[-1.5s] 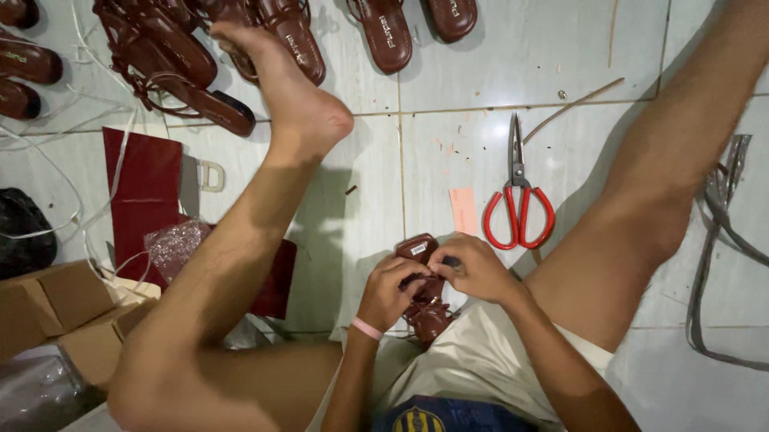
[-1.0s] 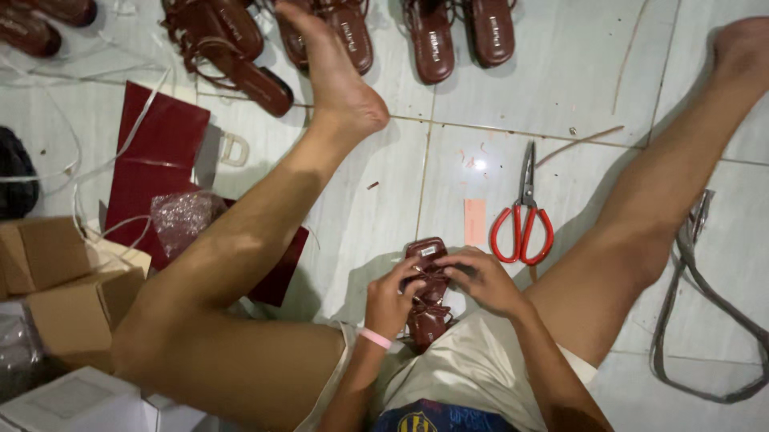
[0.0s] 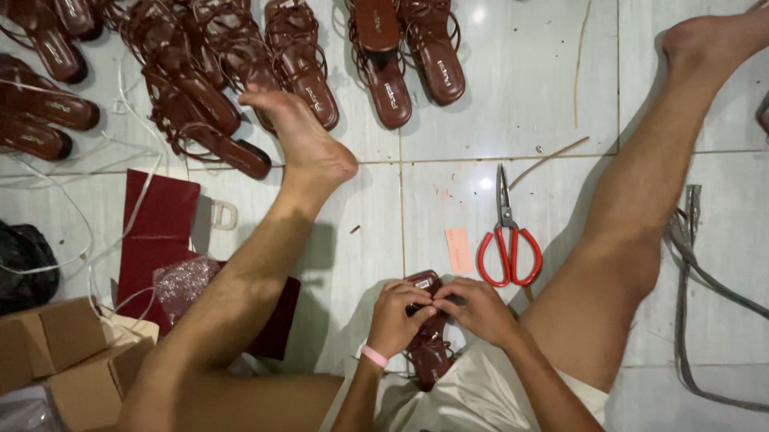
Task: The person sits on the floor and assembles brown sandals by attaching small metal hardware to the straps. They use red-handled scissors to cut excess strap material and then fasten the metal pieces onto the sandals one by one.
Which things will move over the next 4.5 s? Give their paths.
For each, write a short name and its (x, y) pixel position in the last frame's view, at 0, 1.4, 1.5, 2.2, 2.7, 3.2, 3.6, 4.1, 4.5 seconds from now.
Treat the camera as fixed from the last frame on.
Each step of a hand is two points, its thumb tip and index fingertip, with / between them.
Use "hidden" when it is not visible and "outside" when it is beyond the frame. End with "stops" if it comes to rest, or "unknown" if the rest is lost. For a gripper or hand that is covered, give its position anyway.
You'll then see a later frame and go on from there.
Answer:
left hand: (432, 309)/(428, 301) (436, 308)/(432, 302) (436, 307)/(433, 300) (440, 311)/(428, 288) (435, 311)/(424, 289) (434, 309)/(427, 288) (438, 313)/(440, 301) (441, 307)/(439, 298) (437, 298)/(441, 287)
right hand: (438, 305)/(440, 299) (440, 194)/(449, 188) (440, 194)/(448, 189) (474, 236)/(476, 228) (566, 165)/(564, 161) (536, 158)/(538, 154) (501, 218)/(502, 212) (458, 283)/(453, 278) (451, 293)/(445, 288)

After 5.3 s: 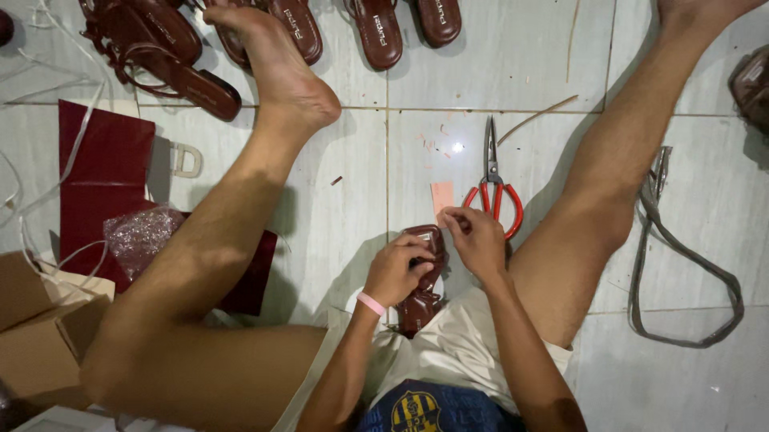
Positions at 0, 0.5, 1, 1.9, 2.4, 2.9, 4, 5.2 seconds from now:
left hand: (430, 268)/(432, 257) (421, 273)/(422, 267) (413, 277)/(416, 272) (418, 267)/(417, 270) (419, 268)/(419, 271) (420, 274)/(418, 274) (422, 275)/(421, 273) (412, 279)/(412, 267)
right hand: (447, 218)/(449, 212) (446, 218)/(450, 212) (448, 221)/(448, 211) (456, 220)/(454, 212) (433, 267)/(428, 260) (432, 269)/(427, 263) (434, 270)/(426, 264) (427, 269)/(421, 265)

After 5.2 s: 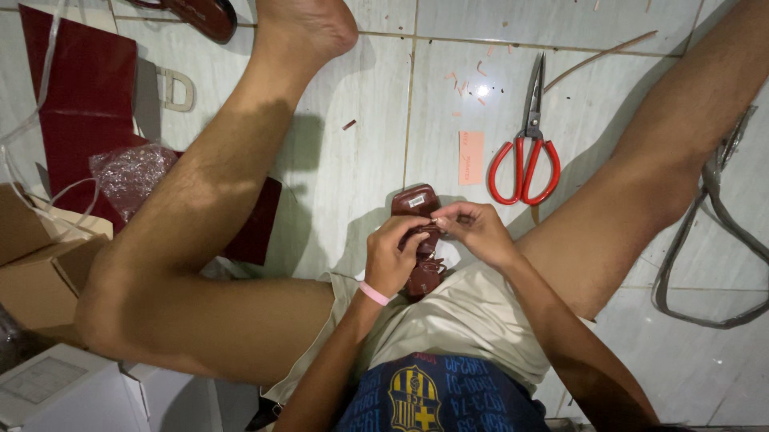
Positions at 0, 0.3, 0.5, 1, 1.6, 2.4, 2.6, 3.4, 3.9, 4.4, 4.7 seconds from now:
left hand: (422, 232)/(424, 219) (422, 231)/(425, 219) (420, 231)/(423, 220) (414, 236)/(424, 221) (412, 237)/(424, 224) (420, 235)/(417, 222) (418, 238)/(416, 226) (417, 236)/(418, 222) (413, 233)/(423, 222) (397, 239)/(393, 190) (400, 241)/(390, 196)
right hand: (440, 222)/(434, 217) (440, 221)/(434, 216) (439, 222)/(434, 216) (437, 222)/(432, 218) (437, 224)/(432, 221) (436, 223)/(428, 215) (435, 224)/(429, 215) (428, 221)/(428, 213) (429, 220)/(424, 212) (427, 224)/(412, 209) (431, 228)/(418, 219)

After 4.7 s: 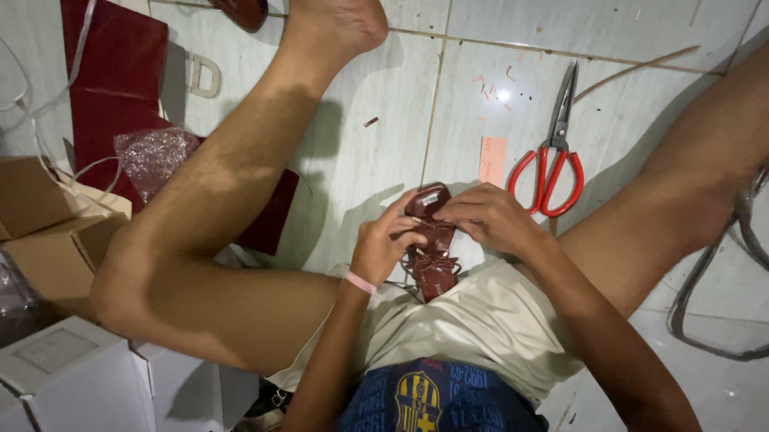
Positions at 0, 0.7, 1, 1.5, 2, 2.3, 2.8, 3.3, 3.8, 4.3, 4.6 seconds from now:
left hand: (421, 236)/(414, 190) (434, 236)/(433, 218) (433, 236)/(433, 221) (433, 237)/(433, 224) (438, 230)/(437, 224) (439, 229)/(440, 224) (437, 221)/(437, 220) (437, 222)/(435, 220) stops

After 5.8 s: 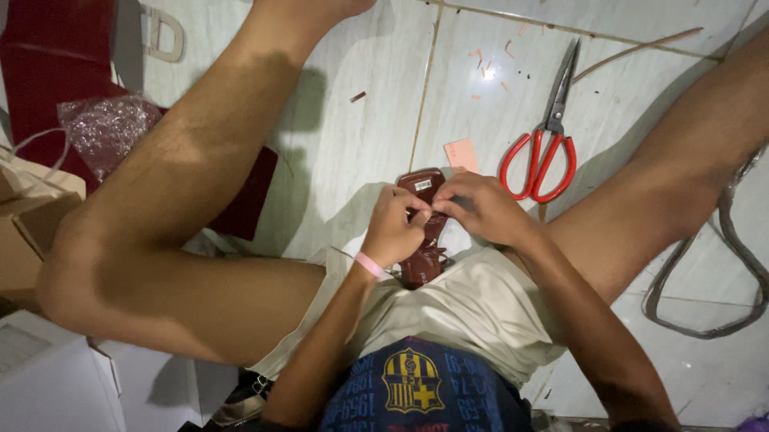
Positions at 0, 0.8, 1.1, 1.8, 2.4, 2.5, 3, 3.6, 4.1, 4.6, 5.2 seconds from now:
left hand: (427, 213)/(425, 211) (430, 220)/(430, 202) (431, 220)/(430, 205) (432, 222)/(432, 209) (434, 220)/(433, 205) (434, 220)/(432, 205) (432, 220)/(431, 204) (432, 220)/(430, 203) (432, 219)/(428, 198) (407, 203)/(411, 189) (416, 212)/(412, 193)
right hand: (440, 208)/(439, 200) (453, 205)/(446, 193) (451, 207)/(444, 195) (449, 208)/(445, 199) (453, 203)/(446, 194) (453, 202)/(448, 196) (452, 203)/(445, 196) (450, 204)/(447, 197) (448, 206)/(447, 197) (457, 203)/(446, 189) (448, 202)/(441, 188)

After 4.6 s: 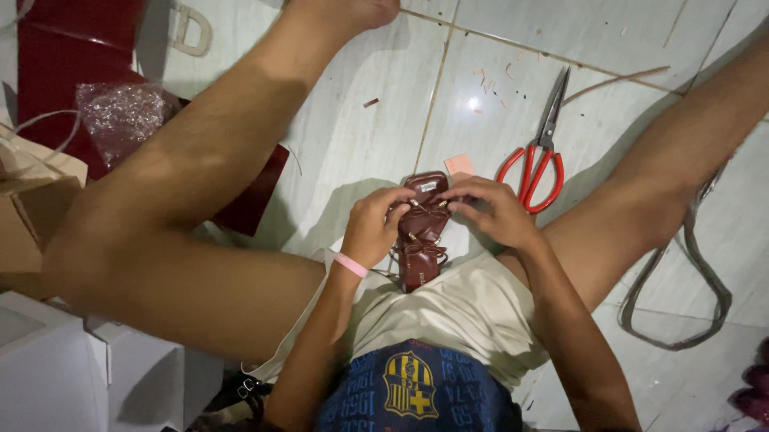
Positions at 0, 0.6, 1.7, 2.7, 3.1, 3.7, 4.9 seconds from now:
brown strappy sandal: (422, 232) (419, 233) (423, 227) (436, 198) (410, 185) (410, 169) outside
left hand: (406, 206)/(410, 193) (415, 215)/(412, 197) (412, 223)/(399, 191) (411, 208)/(413, 198) (385, 187)/(392, 174) (377, 140)/(373, 124) outside
right hand: (455, 208)/(444, 194) (445, 206)/(439, 193) (465, 200)/(463, 187) (450, 215)/(457, 203) (495, 146)/(505, 120) outside outside

